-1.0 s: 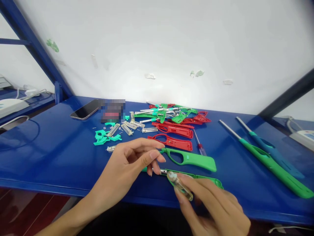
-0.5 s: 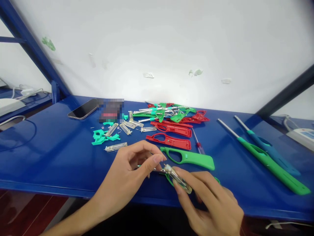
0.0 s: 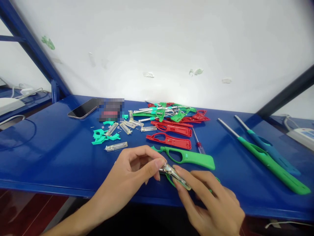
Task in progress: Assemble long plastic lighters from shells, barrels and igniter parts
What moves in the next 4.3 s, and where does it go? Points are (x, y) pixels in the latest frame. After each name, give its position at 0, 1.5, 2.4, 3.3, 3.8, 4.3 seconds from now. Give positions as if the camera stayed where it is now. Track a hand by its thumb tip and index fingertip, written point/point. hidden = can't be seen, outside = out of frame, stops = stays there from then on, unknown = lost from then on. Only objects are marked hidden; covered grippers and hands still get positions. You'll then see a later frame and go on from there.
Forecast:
clear plastic fuel tank: (177, 177) (178, 177) (177, 185) (225, 174) (220, 172) (222, 174)
left hand: (167, 159)/(165, 168) (169, 165)/(163, 173) (176, 179)/(167, 189) (185, 172)/(192, 181) (172, 159)/(180, 169) (190, 168)/(186, 171)
right hand: (182, 178)/(176, 169) (183, 175)/(178, 173) (187, 179)/(175, 177) (227, 176)/(219, 171) (226, 178)/(216, 176) (230, 181)/(218, 181)

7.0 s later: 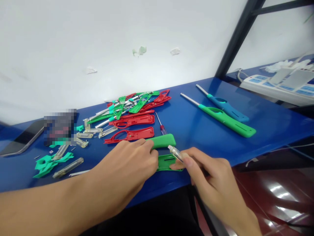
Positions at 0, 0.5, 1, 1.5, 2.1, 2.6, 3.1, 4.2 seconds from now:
clear plastic fuel tank: (177, 154) (176, 154) (175, 154) (172, 156) (166, 156) (165, 156) (165, 157) (162, 158)
left hand: (141, 168)/(148, 171) (144, 166)/(145, 173) (144, 153)/(146, 156) (145, 153)/(150, 150) (142, 154)/(148, 153) (142, 156)/(148, 155) (142, 157)/(150, 156) (145, 159)/(149, 159)
right hand: (183, 157)/(177, 166) (181, 157)/(175, 165) (180, 157)/(175, 166) (173, 160)/(170, 160) (164, 157)/(159, 156) (164, 158)/(160, 156) (164, 158)/(159, 157) (165, 158)/(158, 158)

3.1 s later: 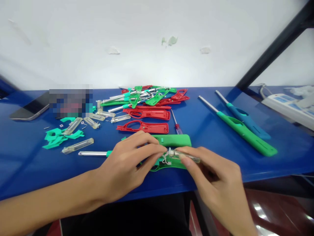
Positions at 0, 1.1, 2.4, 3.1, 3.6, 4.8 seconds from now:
left hand: (159, 151)/(168, 152) (161, 154)/(166, 155) (161, 155)/(165, 157) (162, 155)/(165, 158) (161, 156)/(166, 159) (143, 154)/(153, 156)

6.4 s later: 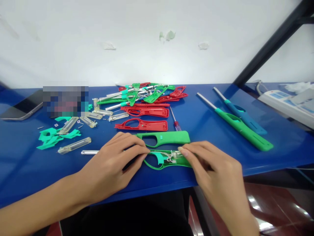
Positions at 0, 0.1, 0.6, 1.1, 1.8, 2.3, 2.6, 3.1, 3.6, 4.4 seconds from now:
green lighter shell cover: (164, 138) (164, 138) (164, 138) (164, 138) (164, 138) (164, 138) (164, 138) (164, 138) (166, 137) (186, 134)
left hand: (144, 154)/(151, 155) (144, 153)/(151, 155) (144, 153)/(152, 155) (158, 162)/(171, 158) (158, 162)/(175, 162) (158, 163)/(174, 164) (142, 144)/(156, 147) (110, 130)/(120, 131) (115, 151)/(128, 149) (110, 144)/(121, 145)
right hand: (184, 150)/(180, 152) (183, 150)/(180, 153) (183, 152)/(178, 156) (183, 151)/(179, 158) (185, 151)/(179, 158) (184, 151)/(180, 158) (184, 152)/(180, 154) (172, 143)/(168, 137) (171, 142)/(167, 137) (188, 139)/(190, 137)

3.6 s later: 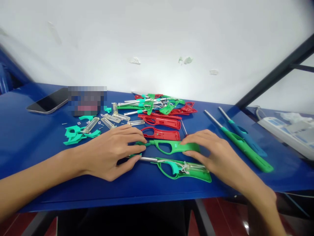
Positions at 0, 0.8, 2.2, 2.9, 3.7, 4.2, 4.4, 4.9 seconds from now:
green lighter shell cover: (175, 147) (196, 146) (185, 164) (184, 163) (183, 162) (183, 162) (183, 162) (183, 168)
left hand: (138, 154)/(148, 154) (133, 148)/(141, 150) (149, 157)/(152, 162) (148, 156)/(149, 161) (149, 156)/(151, 162) (148, 156)/(150, 161) (148, 156)/(150, 161) (148, 158)/(154, 152)
right hand: (184, 152)/(181, 147) (206, 152)/(205, 150) (200, 173)/(198, 170) (196, 175)/(192, 168) (196, 174)/(190, 166) (195, 173)/(189, 165) (197, 172)/(193, 165) (200, 177)/(195, 175)

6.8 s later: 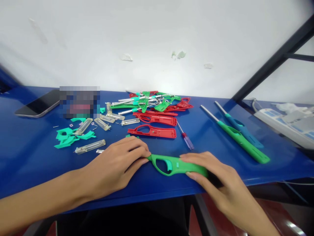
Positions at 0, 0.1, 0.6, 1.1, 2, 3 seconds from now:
green lighter body with metal barrel: (168, 167) (169, 167) (169, 160) (169, 161) (168, 159) (166, 166)
left hand: (146, 156)/(151, 158) (147, 157)/(150, 158) (140, 156)/(154, 152) (140, 156)/(157, 151) (142, 156)/(151, 151) (146, 164)/(152, 162)
right hand: (190, 172)/(181, 162) (190, 173)/(180, 169) (180, 171)/(175, 159) (184, 168)/(178, 163) (190, 173)/(183, 165) (188, 173)/(178, 167)

